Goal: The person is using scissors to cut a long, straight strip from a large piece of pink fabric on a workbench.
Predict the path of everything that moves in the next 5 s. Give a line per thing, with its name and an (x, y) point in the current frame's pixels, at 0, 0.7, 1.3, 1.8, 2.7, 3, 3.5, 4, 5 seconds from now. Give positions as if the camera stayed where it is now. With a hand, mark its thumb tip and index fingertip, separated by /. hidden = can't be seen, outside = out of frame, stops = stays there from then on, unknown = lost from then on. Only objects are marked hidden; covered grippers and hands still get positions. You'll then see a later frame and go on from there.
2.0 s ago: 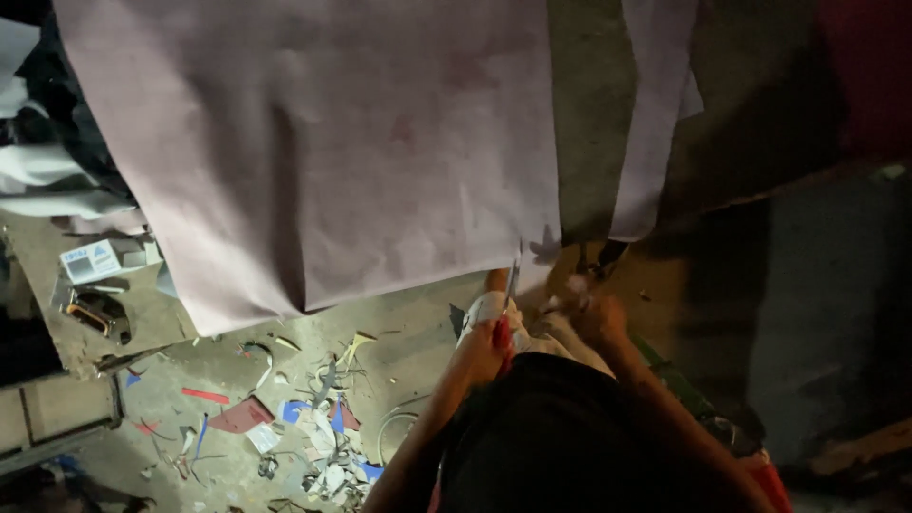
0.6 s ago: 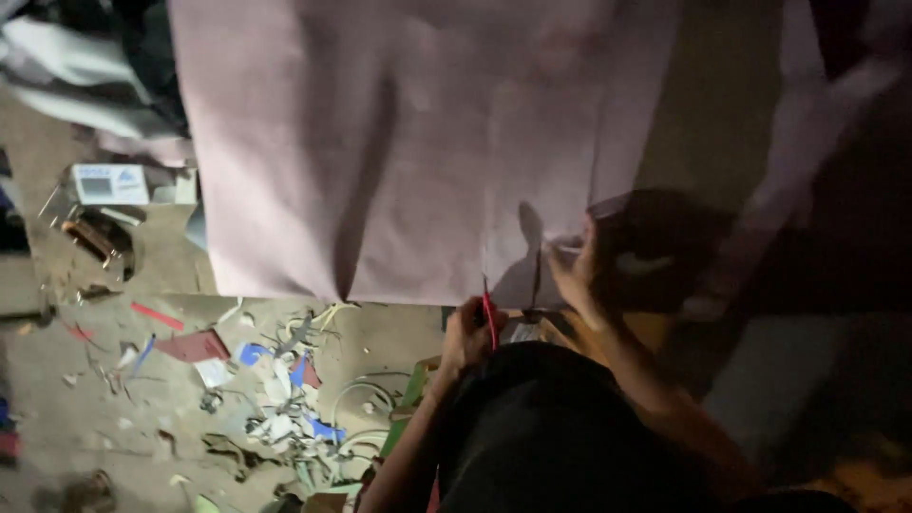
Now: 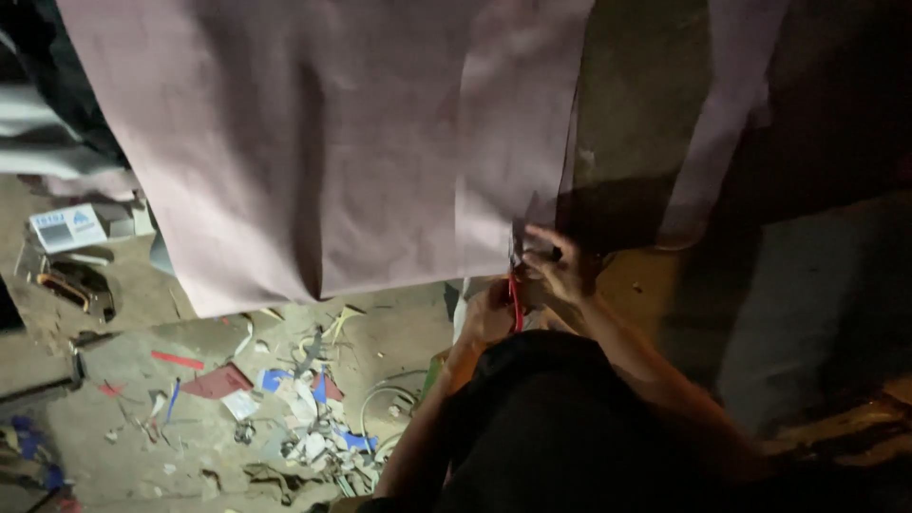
red-handled scissors: (513, 282) (526, 287) (538, 279) (544, 277) (545, 249) (545, 240) (549, 244) (549, 249) (572, 230)
long pink fabric panel: (513, 135) (530, 143) (537, 143) (546, 138) (543, 120) (538, 112) (544, 110) (543, 108) (564, 93)
left hand: (529, 299)/(524, 293) (538, 310)/(528, 305) (542, 303)/(535, 306) (548, 302)/(538, 296) (555, 271)/(544, 280) (562, 267)/(552, 264) (570, 282)/(561, 279) (562, 280)/(559, 272) (597, 255)/(587, 247)
right hand: (525, 248)/(533, 218) (545, 286)/(547, 258) (550, 294)/(550, 280) (556, 304)/(559, 296) (553, 316)/(550, 304) (553, 320)/(553, 304) (562, 304)/(566, 288) (574, 191)/(613, 162) (594, 202)/(610, 151)

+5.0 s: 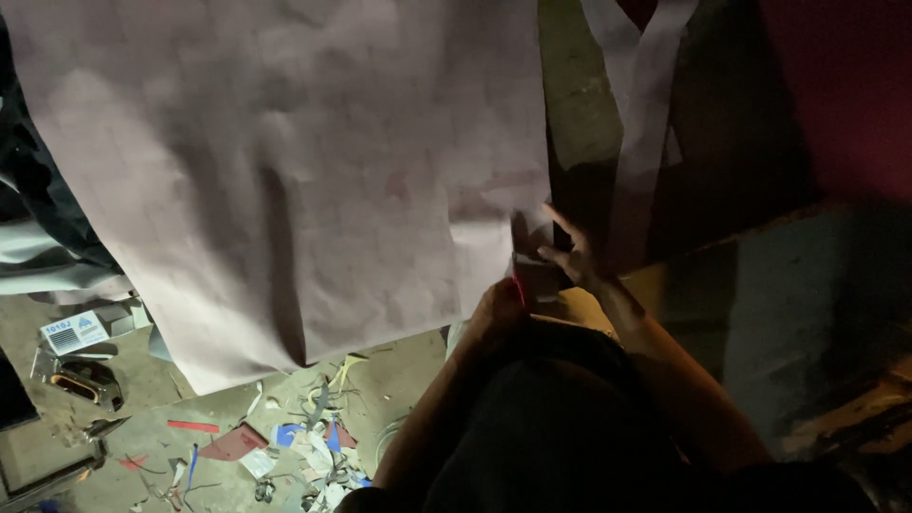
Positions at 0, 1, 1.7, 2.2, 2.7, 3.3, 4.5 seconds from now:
red-handled scissors: (517, 279) (518, 258) (523, 247) (522, 232) (522, 214) (521, 187) (525, 167)
long pink fabric panel: (493, 160) (495, 140) (494, 128) (495, 118) (494, 105) (492, 93) (498, 73)
left hand: (540, 300)/(534, 292) (547, 284)/(537, 283) (555, 266)/(547, 275) (547, 259)/(539, 256) (542, 237)/(532, 244) (543, 231)/(535, 222) (536, 206)/(526, 204)
right hand: (536, 249)/(543, 203) (541, 250)/(539, 213) (543, 227)/(546, 192) (541, 222)/(543, 179) (540, 198)/(544, 158) (538, 184)/(541, 142) (541, 154)/(543, 102)

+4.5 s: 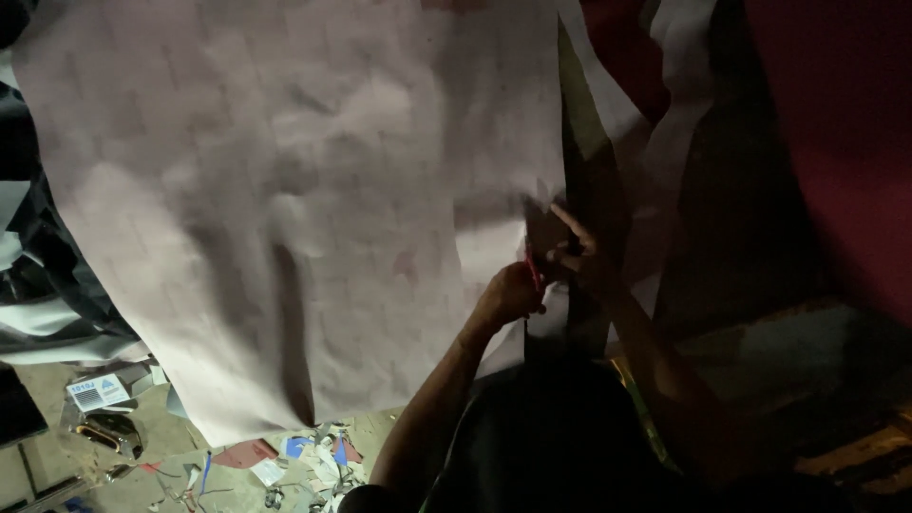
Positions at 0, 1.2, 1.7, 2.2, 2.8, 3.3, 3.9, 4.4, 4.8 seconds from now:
red-handled scissors: (530, 259) (444, 221) (447, 227) (413, 338) (502, 386) (510, 361) (510, 347) (511, 339) (513, 311)
long pink fabric panel: (506, 174) (499, 175) (502, 191) (484, 227) (491, 250) (490, 247) (492, 241) (489, 227) (492, 222)
left hand: (540, 299)/(530, 297) (471, 246)/(445, 240) (470, 249)/(448, 247) (443, 355)/(419, 350) (509, 424)/(513, 414) (529, 393)/(524, 389) (524, 372)/(519, 374) (523, 355)/(520, 363) (524, 335)/(515, 344)
right hand: (546, 255)/(550, 204) (566, 250)/(554, 205) (550, 290)/(545, 254) (520, 340)/(526, 313) (523, 349)/(529, 319) (524, 356)/(527, 322) (531, 352)/(535, 315) (539, 316)/(543, 299) (540, 316)/(543, 282)

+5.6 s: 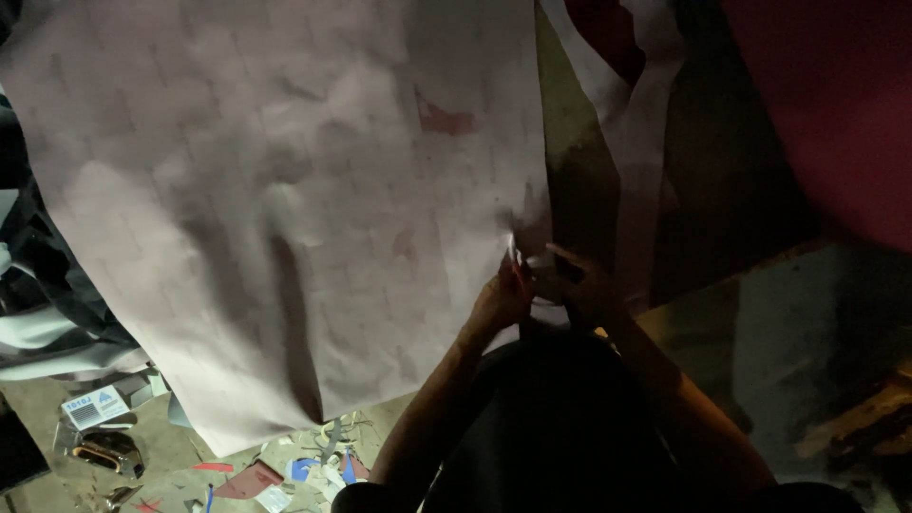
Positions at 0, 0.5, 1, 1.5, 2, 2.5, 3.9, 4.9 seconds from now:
red-handled scissors: (514, 265) (519, 246) (517, 231) (515, 216) (512, 192) (511, 175) (507, 100) (501, 80)
long pink fabric panel: (490, 185) (490, 181) (489, 177) (487, 166) (485, 162) (482, 163) (474, 161) (473, 157)
left hand: (531, 287)/(523, 298) (521, 276)/(516, 284) (522, 259)/(520, 270) (526, 237)/(525, 245) (526, 210)/(520, 230) (519, 199)/(514, 204) (516, 133)/(521, 147) (499, 143)/(507, 122)
right hand: (552, 278)/(551, 246) (547, 276)/(555, 245) (552, 255)/(552, 221) (551, 213)/(542, 175) (539, 212)/(543, 175) (545, 205)/(542, 187) (552, 214)/(549, 174) (550, 213)/(551, 175)

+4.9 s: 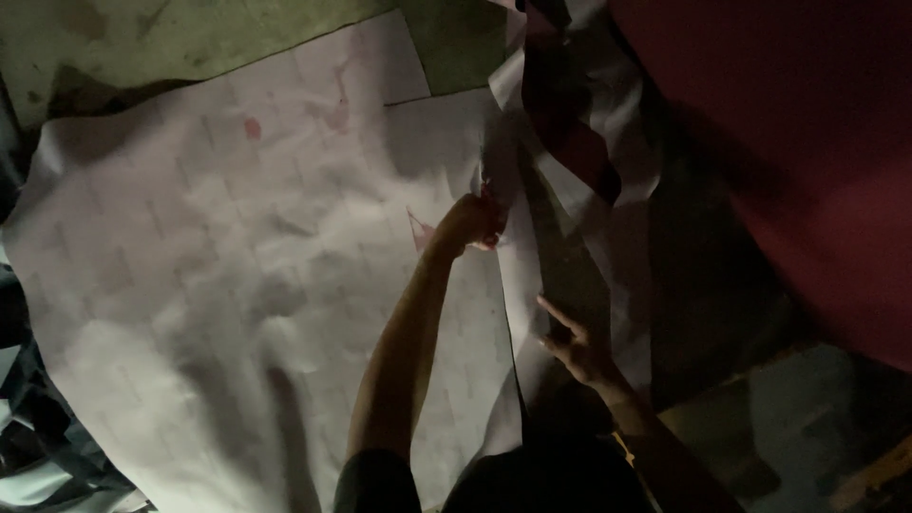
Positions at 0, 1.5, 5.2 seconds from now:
red-handled scissors: (484, 190) (473, 140) hidden
narrow pink fabric strip: (522, 278) (515, 258) hidden
left hand: (488, 249)/(494, 227) (484, 161)/(487, 170) unknown

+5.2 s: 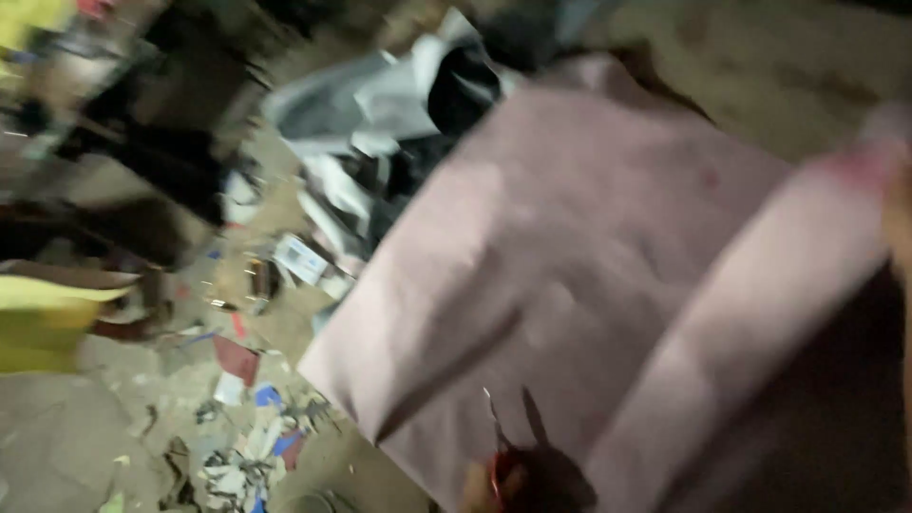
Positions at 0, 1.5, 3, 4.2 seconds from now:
red-handled scissors: hidden outside (515, 481) outside
long pink fabric panel: hidden (637, 486) (612, 461) outside

